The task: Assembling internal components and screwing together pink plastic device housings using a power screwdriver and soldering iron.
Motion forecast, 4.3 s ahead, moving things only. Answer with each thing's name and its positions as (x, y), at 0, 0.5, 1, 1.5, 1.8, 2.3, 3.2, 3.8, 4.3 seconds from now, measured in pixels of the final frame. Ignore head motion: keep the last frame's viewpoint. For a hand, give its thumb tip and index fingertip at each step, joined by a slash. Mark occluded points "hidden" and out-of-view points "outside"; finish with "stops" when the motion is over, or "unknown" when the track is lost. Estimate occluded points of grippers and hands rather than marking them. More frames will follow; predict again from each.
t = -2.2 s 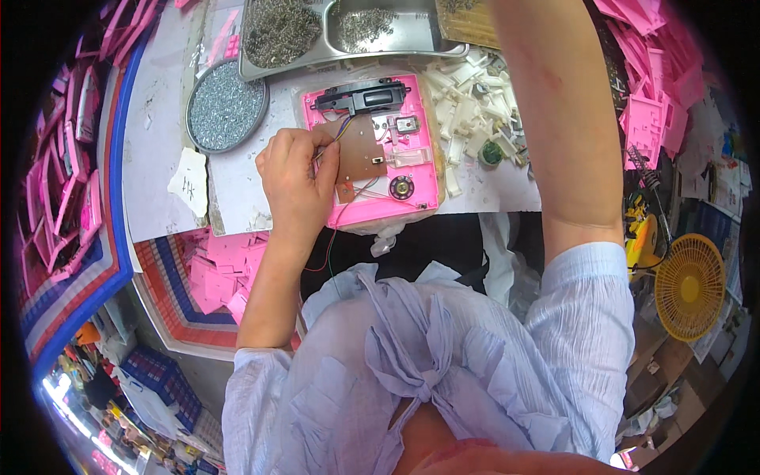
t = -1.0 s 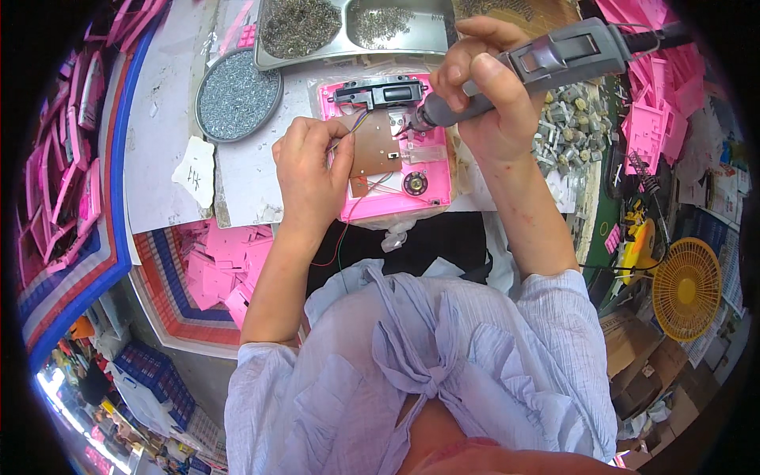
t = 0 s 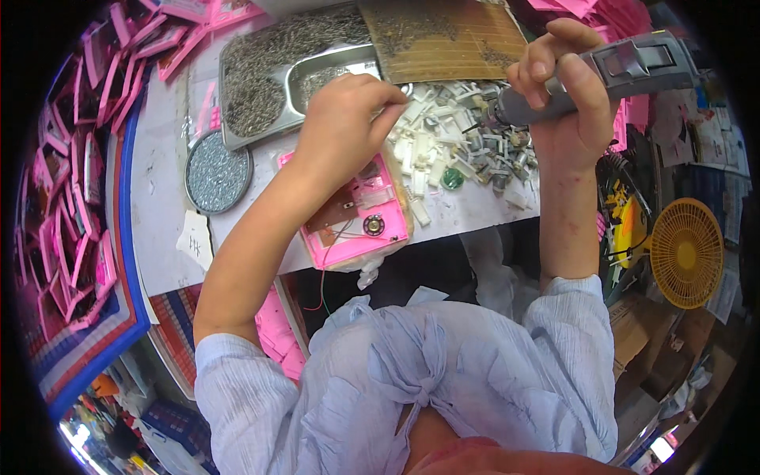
gray power screwdriver: (600, 76) (594, 74) (474, 13) hidden hidden hidden outside hidden hidden
black soldering iron: (635, 178) (635, 178) (635, 178) (635, 178) (635, 178) (635, 178) (630, 189) (470, 172) (374, 154)
blue and yellow wire pair: hidden hidden (314, 180) (318, 183) (326, 186) (364, 174) (351, 177) stops
left hand: (393, 107)/(392, 97) (398, 69)/(399, 48) (308, 204)/(297, 196) (311, 204)/(302, 198) (298, 215)/(269, 192) (354, 180)/(361, 165) (339, 183)/(342, 175) (355, 179)/(355, 175) (355, 182)/(355, 177)
right hand: (581, 74)/(550, 18) (556, 78)/(545, 31) outside (352, 163)/(328, 145) (339, 179)/(328, 172) (375, 178)/(369, 169) (625, 180)/(627, 179) (485, 196)/(497, 157) (366, 175)/(357, 133)

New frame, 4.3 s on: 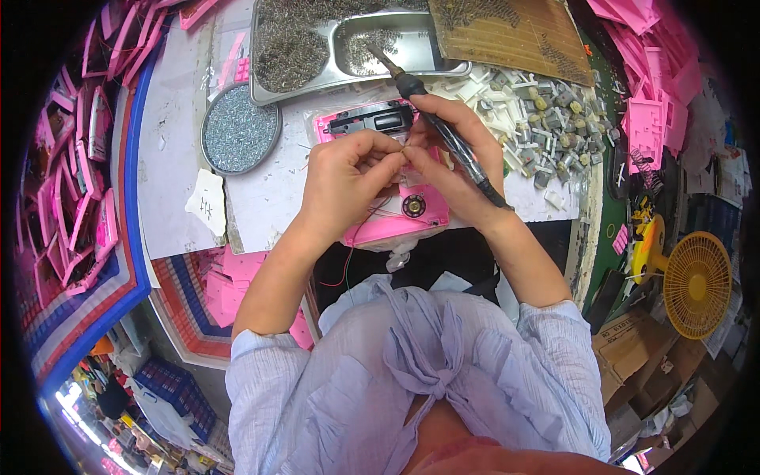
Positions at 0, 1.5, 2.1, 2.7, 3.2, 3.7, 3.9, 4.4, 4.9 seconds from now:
black soldering iron: (444, 132) (513, 199) (518, 201) (531, 196) (527, 193) (516, 186) stops
blue and yellow wire pair: (403, 150) (414, 149) (413, 148) (413, 148) (413, 146) (413, 140) stops
left hand: (398, 156)/(398, 151) (410, 156)/(405, 149) (410, 156)/(405, 149) (408, 159)/(404, 150) (408, 155)/(405, 148) (409, 148)/(406, 143) stops
right hand: (414, 150)/(413, 103) (487, 207)/(495, 189) (495, 207)/(505, 189) (504, 206)/(512, 190) (495, 201)/(505, 185) (484, 196)/(494, 180) (484, 196)/(491, 177) stops

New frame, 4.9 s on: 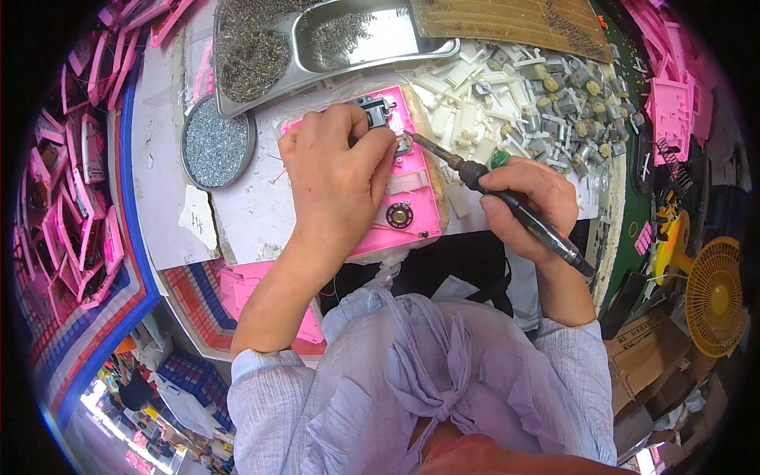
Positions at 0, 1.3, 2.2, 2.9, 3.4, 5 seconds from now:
black soldering iron: (505, 198) (381, 113) (471, 129) (465, 200) (459, 197) (459, 200)
blue and yellow wire pair: (395, 138) hidden (366, 156) stops
thin red wire: (279, 176) (345, 127) (363, 136) stops
left hand: (388, 150)/(386, 137) (341, 139)/(337, 134) (349, 148)/(337, 146) stops
right hand: (481, 199)/(488, 178) (351, 134)/(337, 81) (428, 142)/(442, 96) (448, 196)/(445, 174) (442, 193)/(438, 173) (443, 195)/(432, 181)

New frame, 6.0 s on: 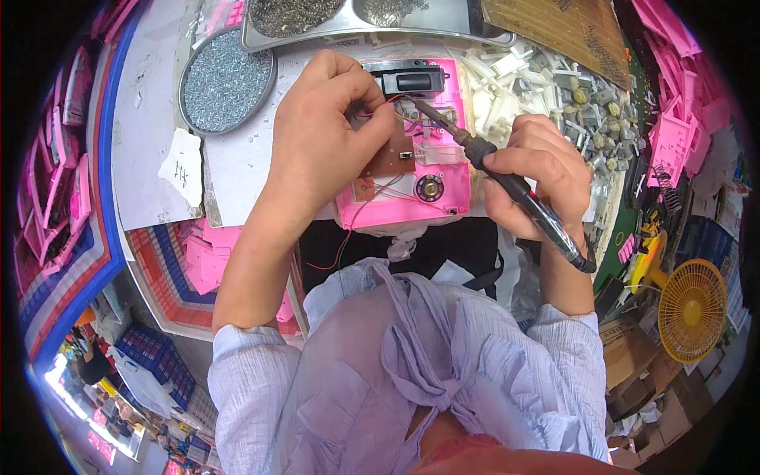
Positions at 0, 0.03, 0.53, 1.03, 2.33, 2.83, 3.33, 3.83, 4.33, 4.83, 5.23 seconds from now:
black soldering iron: (508, 180) (508, 180) (505, 181) (510, 182) (500, 173) (502, 175) (506, 179) (507, 180) (508, 180) (534, 189) (573, 198)
thin red wire: (397, 97) (396, 97) (394, 98) (394, 98) (383, 101) (381, 102) (381, 103) (379, 103) (380, 102) (372, 99) (372, 99)
thin white speaker wires: (395, 192) (395, 192) (395, 192) (395, 192) (395, 192) (395, 192) (395, 192) (395, 192) (395, 192) (395, 192) (413, 165)
left hand: (382, 109)/(368, 104) (382, 109)/(368, 105) (384, 109)/(372, 108) (385, 110)/(371, 107) (387, 108)/(373, 106) (383, 104)/(368, 104) (386, 106)/(369, 104) (388, 108)/(372, 105) (384, 111)/(370, 104) (384, 112)/(374, 97) (434, 159)/(444, 144)
right hand: (491, 173)/(494, 156) (489, 174)/(493, 156) (485, 174)/(488, 159) (490, 176)/(494, 159) (480, 164)/(483, 149) (484, 166)/(486, 151) (488, 173)/(488, 157) (488, 173)/(491, 158) (489, 172)/(491, 159) (514, 181)/(524, 163) (549, 194)/(571, 172)

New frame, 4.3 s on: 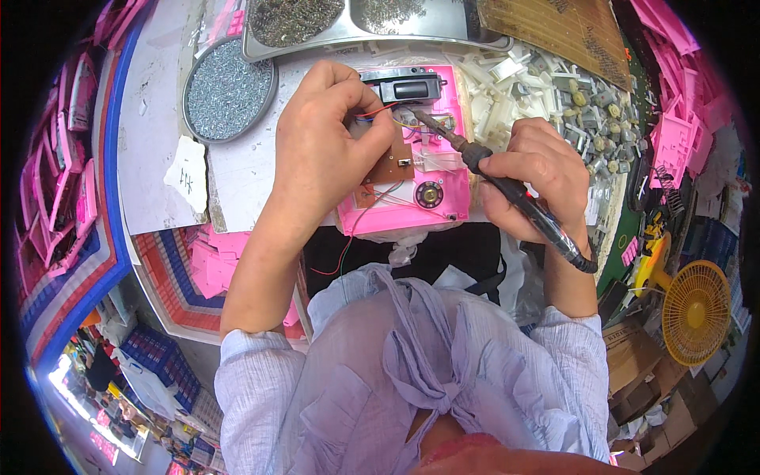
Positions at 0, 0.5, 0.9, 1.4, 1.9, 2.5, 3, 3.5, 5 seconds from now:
black soldering iron: (506, 185) (534, 194) (579, 207) (488, 139) (551, 232) (532, 227) (552, 235) (558, 231) (690, 281)
thin red wire: (378, 110) (357, 106) stops
thin white speaker wires: (395, 199) (395, 199) (412, 172) (430, 142) (429, 178) (427, 182) (427, 180) (426, 176) hidden
left hand: (383, 118)/(370, 112) (383, 120)/(372, 105) (433, 165)/(443, 150) (421, 151)/(418, 144) (413, 182)/(421, 171) (415, 183)/(421, 171) (414, 183)/(419, 173) (415, 179)/(423, 168) (401, 178)/(408, 171)
right hand: (488, 177)/(488, 165) (512, 187)/(521, 169) (547, 199)/(569, 176) (450, 142)/(450, 102) (527, 230)/(526, 209) (506, 226)/(504, 206) (530, 235)/(531, 213) (535, 231)/(538, 209) (692, 266)/(692, 265)

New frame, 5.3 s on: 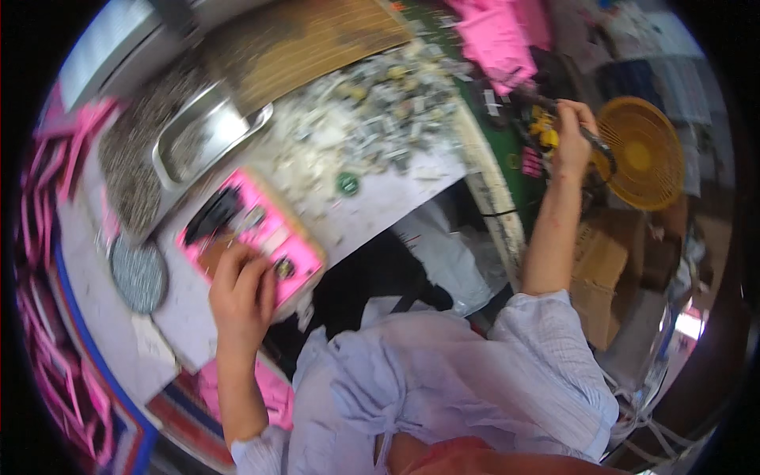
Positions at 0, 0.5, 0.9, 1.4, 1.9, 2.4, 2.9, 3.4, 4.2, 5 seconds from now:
black soldering iron: (570, 122) (540, 111) stops
pink plastic housing cover: hidden hidden hidden hidden hidden hidden hidden hidden (513, 43) (187, 231)
left hand: (269, 269)/(265, 261) (270, 280)/(268, 257) (271, 283)/(267, 259) (263, 228)/(258, 209) (264, 226)/(259, 213) (263, 223)/(260, 211) (266, 226)/(269, 203) (250, 220)/(242, 210) (256, 190)/(253, 174) (186, 266)/(173, 222)
right hand: (563, 105)/(562, 105) (407, 187)/(402, 175) (269, 205)/(285, 191) (275, 204)/(288, 194) (274, 199)/(288, 184) (280, 188)/(292, 172) (295, 219)/(279, 199) (279, 195)/(289, 190) (519, 14)/(502, 2) (253, 202)/(236, 126)

